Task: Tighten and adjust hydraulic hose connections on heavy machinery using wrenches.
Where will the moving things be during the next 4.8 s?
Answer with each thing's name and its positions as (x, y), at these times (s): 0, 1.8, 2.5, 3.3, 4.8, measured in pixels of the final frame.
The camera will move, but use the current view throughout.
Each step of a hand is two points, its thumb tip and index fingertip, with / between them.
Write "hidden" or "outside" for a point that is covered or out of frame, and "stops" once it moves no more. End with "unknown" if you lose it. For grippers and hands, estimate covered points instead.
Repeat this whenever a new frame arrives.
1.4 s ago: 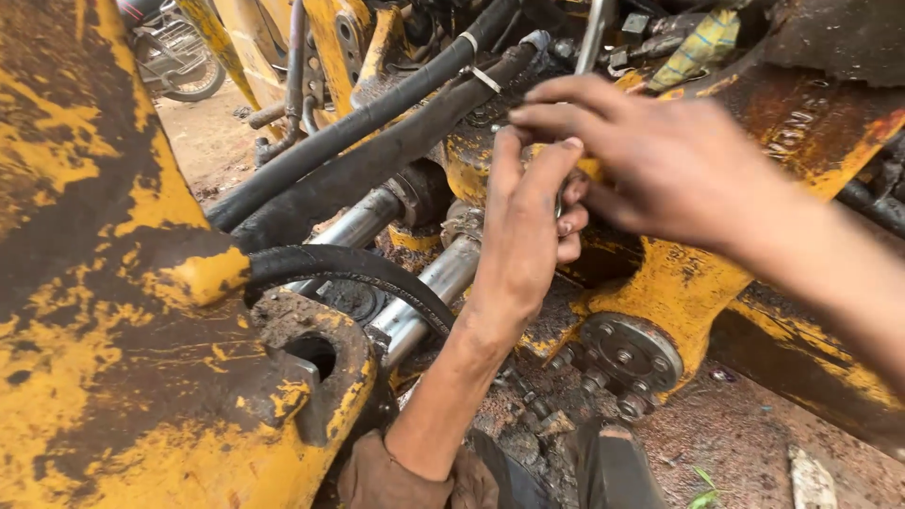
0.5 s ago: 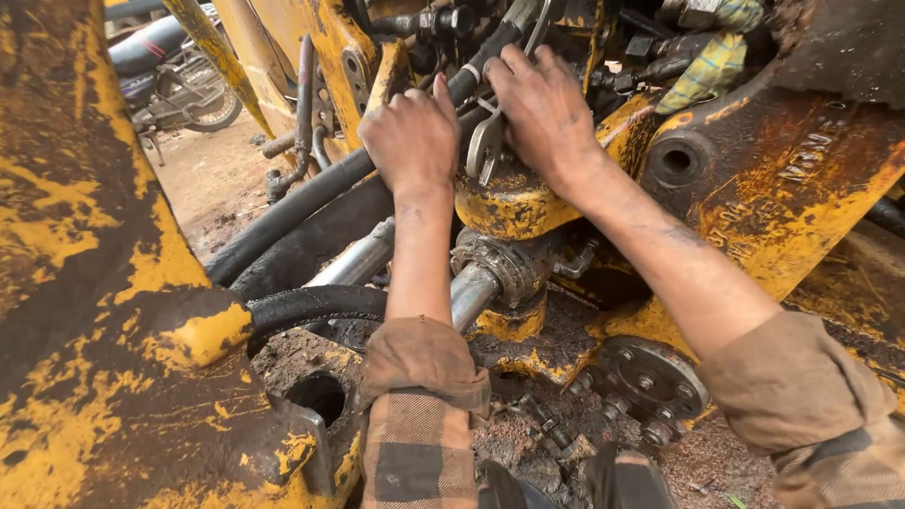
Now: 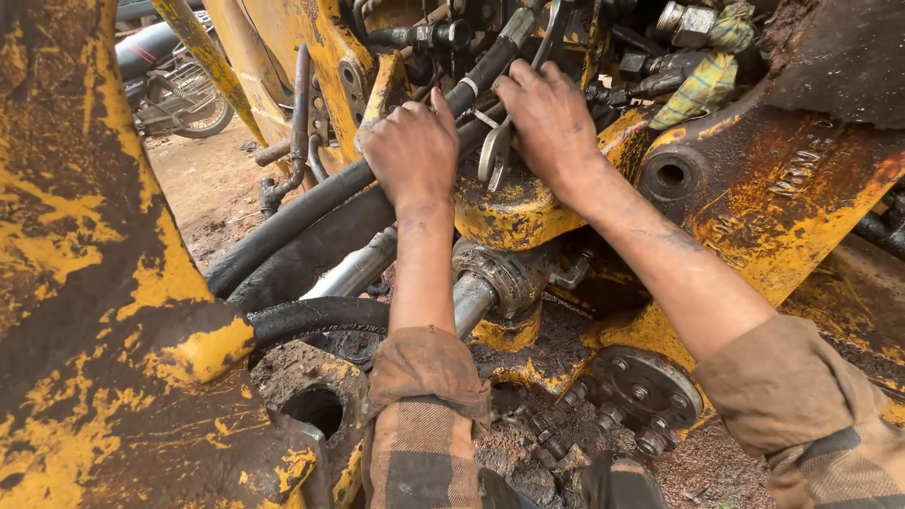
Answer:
large steel open-ended wrench: (522, 85) (449, 46) (518, 94) (499, 32) (504, 100)
black hydraulic hose with metal elbow fitting: (346, 184) (336, 183) (342, 183) (340, 184) (405, 160)
left hand: (438, 90)/(415, 132) (438, 97)/(417, 136) (438, 91)/(417, 136) (432, 95)/(411, 129) (421, 51)/(427, 98)
right hand: (528, 123)/(507, 91) (481, 22)/(487, 18) (539, 91)/(528, 84) (522, 33)/(531, 32) (530, 74)/(516, 57)

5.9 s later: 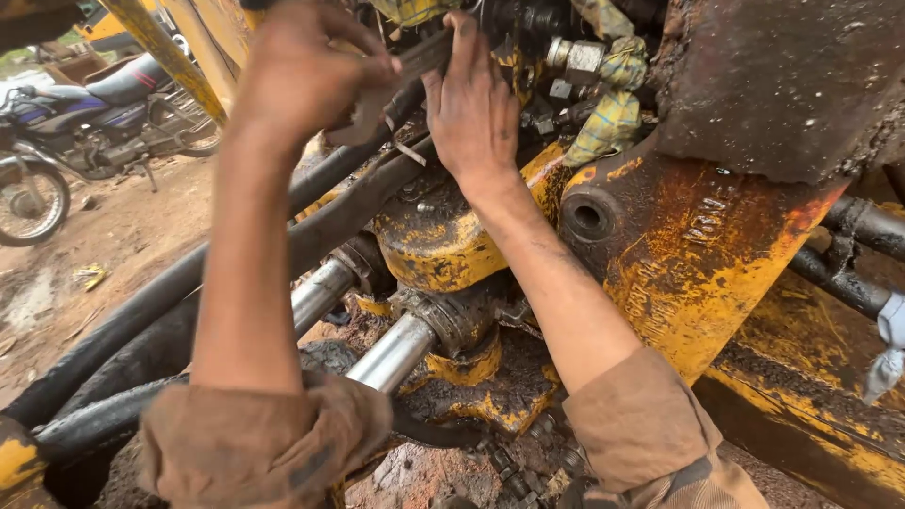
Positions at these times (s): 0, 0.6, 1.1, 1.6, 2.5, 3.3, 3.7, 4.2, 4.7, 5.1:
large steel open-ended wrench: (417, 64) (426, 14) hidden hidden (430, 117) (424, 116) (428, 109) (451, 107) (444, 87) (447, 89)
left hand: (388, 88)/(369, 73) outside outside outside (405, 198)/(360, 157) (407, 162)/(411, 180) (407, 153)/(410, 169) (403, 138)/(419, 146) (432, 138)/(421, 114) (437, 128)/(423, 112)
right hand: (426, 65)/(455, 18) (434, 62)/outside (423, 72)/outside (421, 77)/outside (417, 64)/(447, 27) (454, 95)/(458, 34) (454, 81)/(459, 44) (470, 69)/(482, 42) (479, 72)/(491, 38) (476, 71)/(489, 36)

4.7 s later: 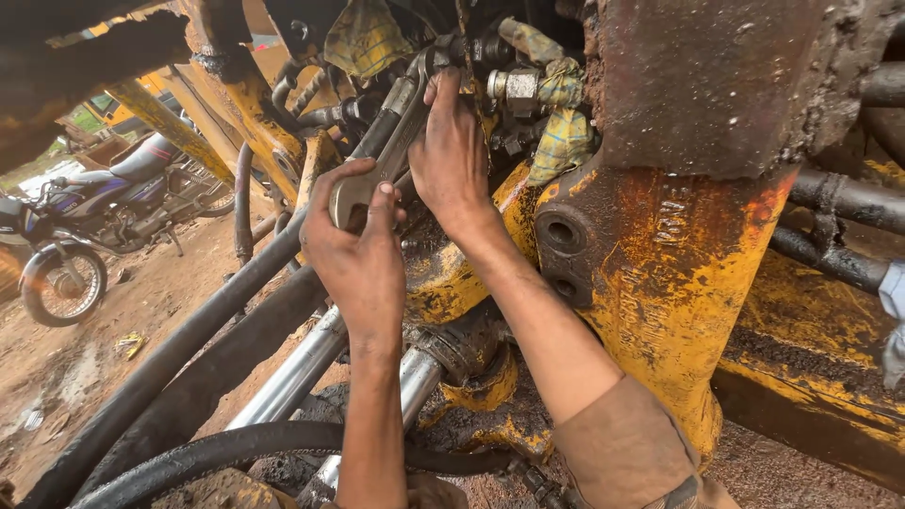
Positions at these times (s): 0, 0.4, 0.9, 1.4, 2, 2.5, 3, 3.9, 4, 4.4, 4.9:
large steel open-ended wrench: (397, 141) (399, 143) (380, 130) (385, 125) (362, 56) (357, 51) (345, 48) (389, 163) (387, 160) (383, 155) (417, 134)
left hand: (389, 191)/(375, 172) (388, 184)/(373, 172) (358, 139)/(351, 132) (371, 138)/(373, 138) outside outside outside (375, 219)/(356, 209) (387, 206)/(384, 227) (397, 199)/(383, 227) (425, 193)/(403, 194)
right hand: (433, 119)/(436, 89) (431, 119)/(434, 87) (419, 123)/(417, 67) (417, 111)/(406, 79) (402, 127)/(407, 88) (413, 106)/(436, 36) (407, 91)/(431, 18) (406, 112)/(411, 101) (409, 103)/(395, 69) (538, 166)/(558, 189) unknown

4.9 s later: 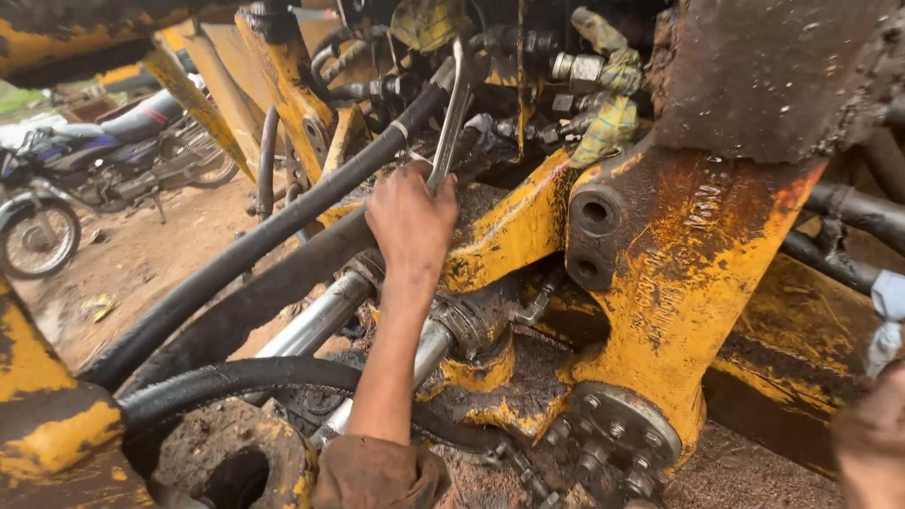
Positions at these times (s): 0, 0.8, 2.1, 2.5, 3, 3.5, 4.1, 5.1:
large steel open-ended wrench: (450, 124) (445, 106) hidden (406, 46) (395, 49) (369, 144) (408, 231) (449, 132)
left hand: (449, 178)/(428, 177) (434, 157)/(417, 141) (414, 40)/(409, 51) (367, 24)/(333, 7) (315, 29)/(315, 46) (346, 138)/(283, 95) (396, 233)/(330, 212) (451, 158)/(455, 182)

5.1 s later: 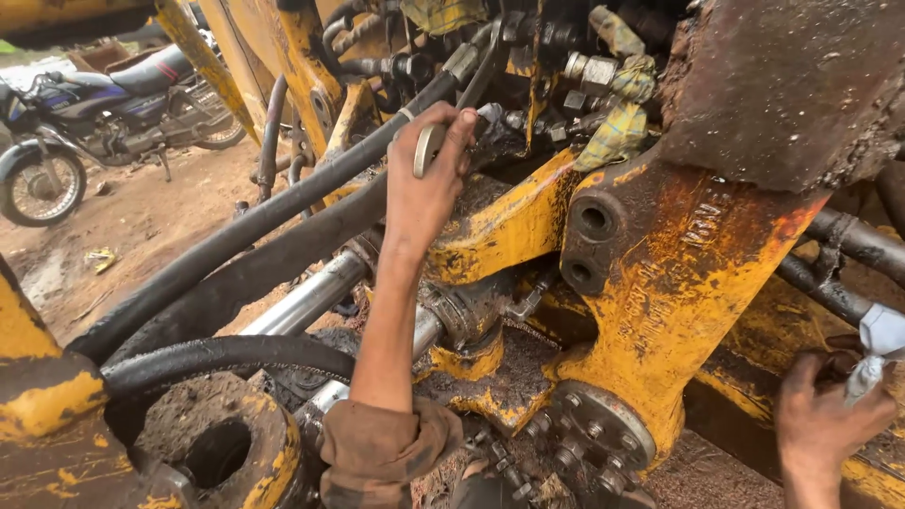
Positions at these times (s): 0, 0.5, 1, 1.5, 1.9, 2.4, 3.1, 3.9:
large steel open-ended wrench: (471, 92) (460, 106) (472, 100) (483, 106) (488, 95) (476, 87) (454, 61) hidden
left hand: (470, 119)/(472, 145) (459, 133)/(464, 164) (474, 133)/(484, 161) (481, 126)/(489, 157) (493, 124)/(489, 155) (473, 107)/(480, 121) (449, 86)/(447, 87) (412, 15)/(425, 38)
right hand: (825, 373)/(821, 379) (813, 363)/(821, 362) (802, 369)/(802, 362) (800, 371)/(800, 365) (804, 376)/(809, 383) (816, 360)/(820, 362) (825, 352)/(832, 357) (786, 397)/(803, 395)

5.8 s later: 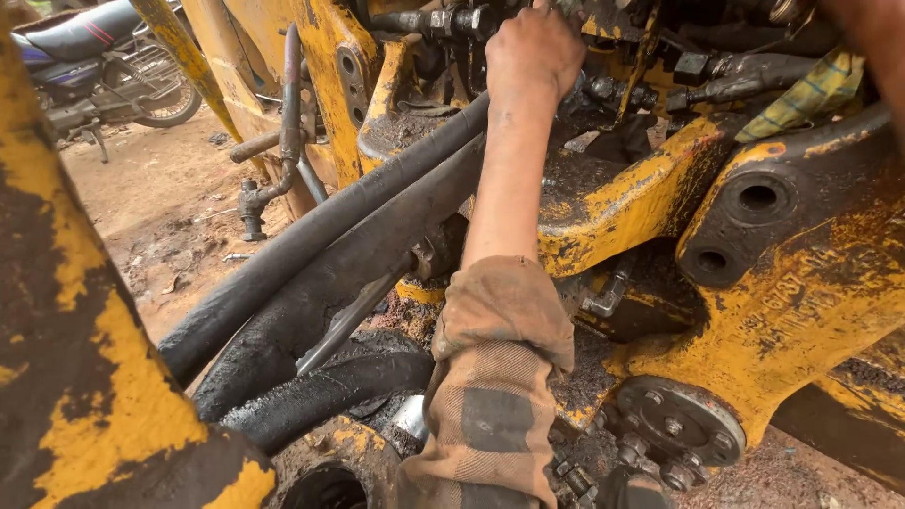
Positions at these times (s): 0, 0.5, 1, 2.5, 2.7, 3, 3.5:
large steel open-ended wrench: hidden hidden (774, 19) hidden outside (588, 114) (576, 105)

